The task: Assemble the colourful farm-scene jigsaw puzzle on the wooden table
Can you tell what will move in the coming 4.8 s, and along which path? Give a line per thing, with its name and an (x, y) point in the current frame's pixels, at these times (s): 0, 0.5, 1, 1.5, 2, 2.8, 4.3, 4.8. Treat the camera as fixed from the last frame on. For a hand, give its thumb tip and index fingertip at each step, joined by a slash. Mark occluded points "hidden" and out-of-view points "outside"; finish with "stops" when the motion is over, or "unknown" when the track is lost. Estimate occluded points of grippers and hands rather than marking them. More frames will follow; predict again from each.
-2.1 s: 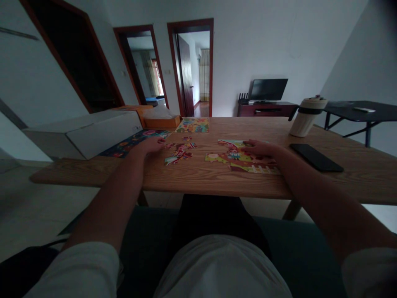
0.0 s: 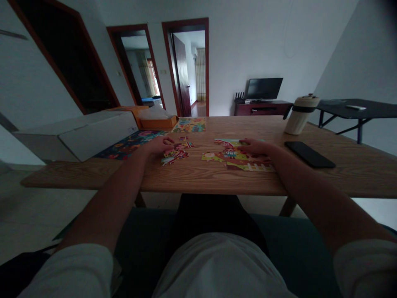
pink flower puzzle piece: (169, 152) (194, 151) (208, 166) (208, 165) (207, 164) (207, 166) (209, 161) (217, 168)
left hand: (175, 149)/(174, 146) (197, 146)/(196, 144) (207, 169)/(205, 160) (207, 167)/(205, 165) (209, 169)/(209, 164) (208, 161)/(203, 165) (206, 159)/(209, 157) (223, 173)/(218, 172)
right hand: (235, 148)/(239, 142) (236, 148)/(239, 142) (238, 148)/(239, 142) (237, 148)/(237, 142) (237, 148)/(237, 142) (237, 149)/(238, 143) (216, 159)/(210, 158) (232, 142)/(227, 137)

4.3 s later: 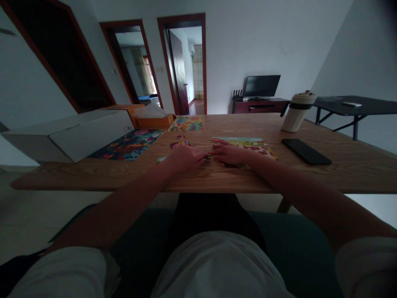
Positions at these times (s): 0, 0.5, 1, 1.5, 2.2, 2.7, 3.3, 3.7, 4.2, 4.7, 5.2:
pink flower puzzle piece: (207, 160) (214, 167) (214, 170) (216, 168) (216, 164) stops
brown and pink corner puzzle piece: hidden hidden hidden hidden hidden hidden hidden (171, 149) (173, 145) (184, 144) (205, 158)
left hand: (203, 158)/(206, 156) (220, 171)/(215, 170) (215, 173)/(214, 173) (215, 173)/(221, 169) (221, 166)/(222, 164) (221, 166)/(220, 166) (180, 141)/(181, 141) (172, 152)/(171, 151) (179, 149)/(177, 141) (187, 145)/(184, 140) (208, 164)/(206, 161)
right hand: (213, 157)/(207, 157) (229, 140)/(224, 135) (227, 143)/(226, 141) (224, 144)/(226, 143) (224, 147)/(225, 145) (224, 148)/(224, 148) (223, 148)/(221, 144) stops

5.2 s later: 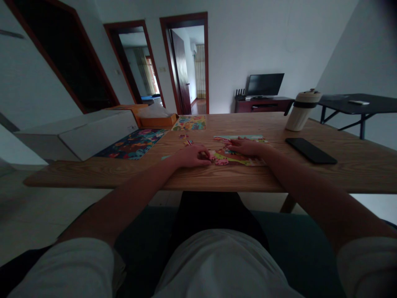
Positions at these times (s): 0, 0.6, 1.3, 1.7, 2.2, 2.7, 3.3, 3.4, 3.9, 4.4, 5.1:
red patterned puzzle piece: (190, 153) (190, 153) (190, 153) (189, 151) (189, 147) (188, 147) (187, 144) (187, 143) (187, 142) (172, 144) hidden
left hand: (211, 163)/(210, 159) (210, 164)/(215, 164) (186, 144)/(185, 142) (190, 156)/(191, 151) (189, 153)/(191, 143) (188, 152)/(191, 141) (189, 147)/(187, 140) (188, 145)/(185, 140) (189, 145)/(185, 141) (171, 138)/(172, 140) (183, 158)/(186, 152)
right hand: (226, 147)/(226, 143) (226, 147)/(227, 141) (230, 142)/(234, 137) (231, 143)/(234, 138) (231, 145)/(232, 143) stops

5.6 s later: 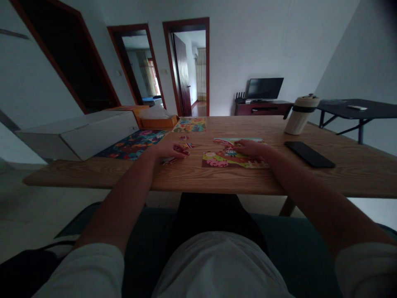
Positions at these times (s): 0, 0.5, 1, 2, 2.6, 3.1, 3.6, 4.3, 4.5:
pale blue corner puzzle piece: (167, 160) (167, 160) (167, 159) (212, 138) stops
left hand: (185, 159)/(186, 155) (175, 148)/(174, 144) (174, 160)/(173, 151) (209, 138)/(216, 134) (208, 141)/(211, 140) (210, 141)/(213, 140) (208, 143)/(213, 141) (189, 120)/(190, 119) (181, 142)/(180, 139)

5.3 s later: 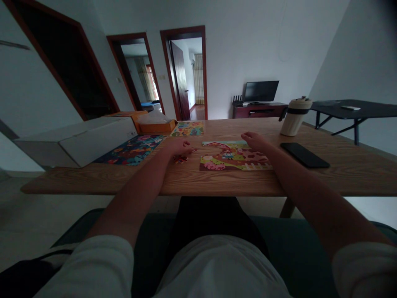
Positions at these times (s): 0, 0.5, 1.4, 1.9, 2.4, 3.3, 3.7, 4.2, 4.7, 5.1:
rainbow striped puzzle piece: (189, 149) (190, 148) (205, 146) (215, 147) stops
left hand: (192, 150)/(189, 146) (193, 153)/(195, 147) (203, 150)/(206, 148) (219, 148)/(222, 147) (222, 152)/(226, 150) (226, 153)/(228, 149) (197, 135)/(197, 134) (185, 146)/(185, 143) (178, 158)/(177, 153) (179, 157)/(179, 151)

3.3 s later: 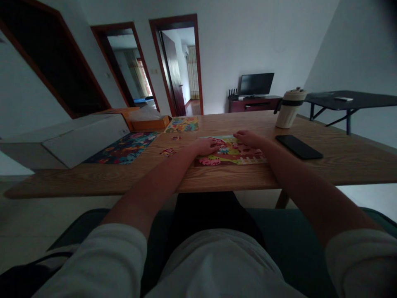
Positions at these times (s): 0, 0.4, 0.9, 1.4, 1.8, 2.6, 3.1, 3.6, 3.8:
red patterned puzzle piece: (165, 152) (166, 152) (168, 152) (169, 153) (171, 150) (196, 143) (196, 140) (198, 144) (200, 146)
left hand: (221, 149)/(223, 145) (191, 131)/(191, 130) (179, 143)/(180, 140) (173, 155)/(172, 151) (174, 154)/(174, 148) (198, 141)/(198, 141) (195, 137)/(197, 135) (201, 145)/(199, 144) (204, 146)/(202, 145)

